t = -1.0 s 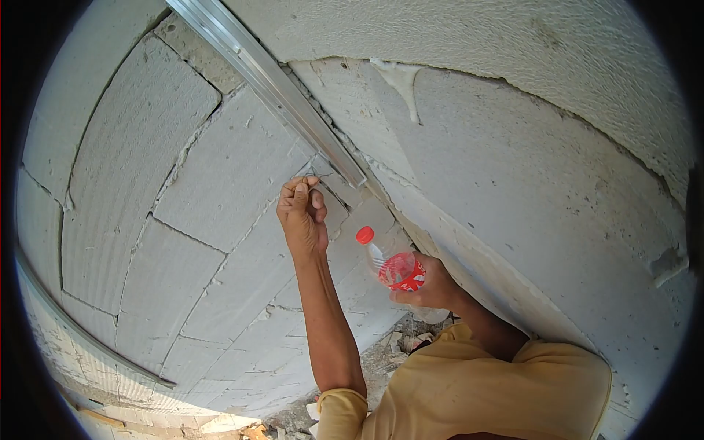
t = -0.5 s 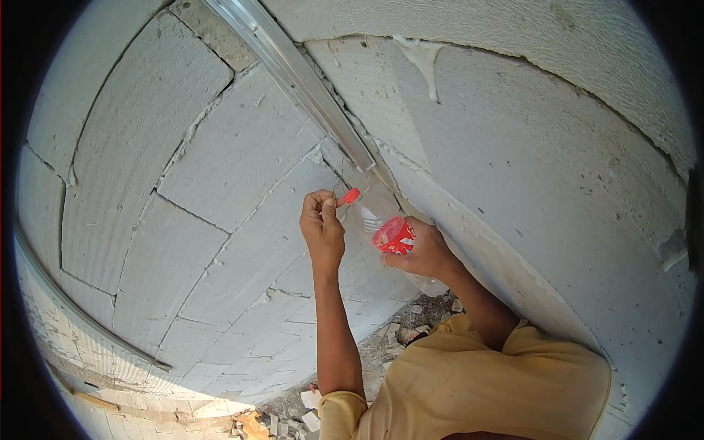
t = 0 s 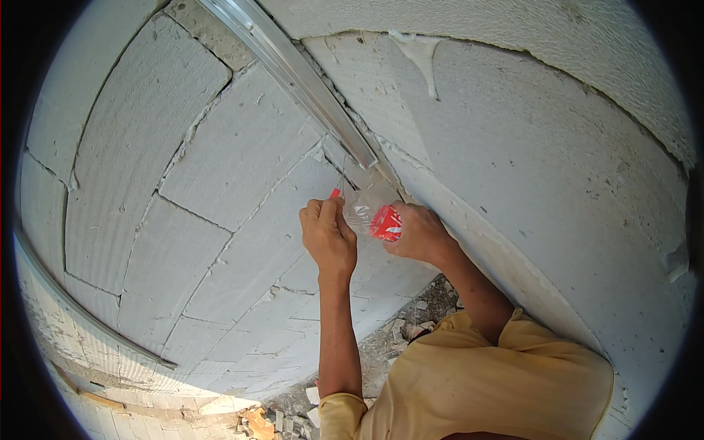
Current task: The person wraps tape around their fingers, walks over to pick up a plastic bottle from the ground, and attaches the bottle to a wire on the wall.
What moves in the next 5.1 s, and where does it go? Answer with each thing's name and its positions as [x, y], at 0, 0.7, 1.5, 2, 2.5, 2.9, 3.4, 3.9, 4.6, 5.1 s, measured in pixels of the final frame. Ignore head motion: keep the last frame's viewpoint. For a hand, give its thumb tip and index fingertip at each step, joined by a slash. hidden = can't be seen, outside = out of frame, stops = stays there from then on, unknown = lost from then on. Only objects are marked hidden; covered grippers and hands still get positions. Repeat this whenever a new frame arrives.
clear plastic bottle with red cap and label: [382, 222] [378, 220] [380, 214] [382, 213] [389, 210] [388, 215] [393, 219] stops
thin metal wire: [340, 187] [338, 196] [342, 200] [361, 203] [366, 200] [364, 202] [360, 192] [359, 186] stops
left hand: [332, 203]/[337, 199] [329, 200]/[335, 204] [333, 203]/[340, 206] [362, 208]/[360, 201] [365, 199]/[370, 197] [365, 202]/[372, 208] [369, 193]/[352, 186] [360, 183]/[355, 187] [350, 184]/[355, 186] [349, 186]/[350, 188]
right hand: [388, 240]/[396, 214] [380, 234]/[388, 205] [379, 226]/[387, 198] [366, 228]/[373, 208] [375, 221]/[382, 203] [382, 229]/[389, 210] [388, 233]/[393, 217] stops

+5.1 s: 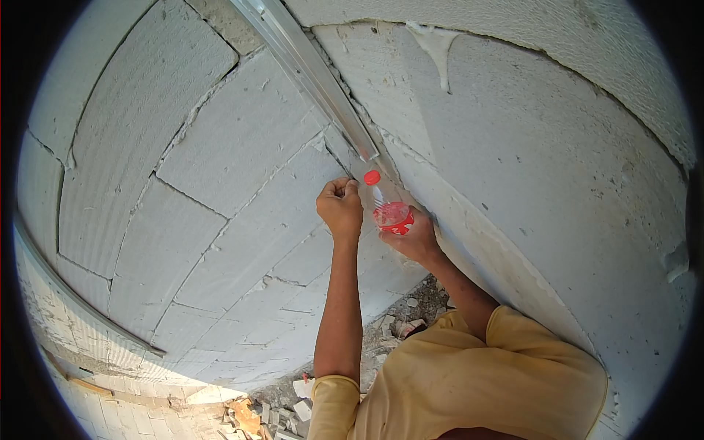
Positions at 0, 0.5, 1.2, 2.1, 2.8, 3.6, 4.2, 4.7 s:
clear plastic bottle with red cap and label: [393, 217] [393, 214] [382, 217] [375, 205] [362, 197] [364, 203] [371, 215] [375, 215]
thin metal wire: [355, 179] [352, 179] [349, 183] [344, 172] [328, 176] [327, 179] [344, 183] [343, 183]
left hand: [349, 178]/[349, 180] [349, 183]/[346, 178] [344, 185]/[346, 185] [343, 184]/[345, 189] [329, 177]/[327, 183] [324, 176]/[327, 180] [344, 183]/[344, 189] [337, 192]/[338, 185]
right hand: [384, 231]/[393, 214] [384, 228]/[393, 209] [380, 231]/[390, 214] [376, 217]/[383, 194] [364, 209]/[373, 185] [363, 215]/[369, 190] [363, 231]/[360, 208] [367, 234]/[364, 213]

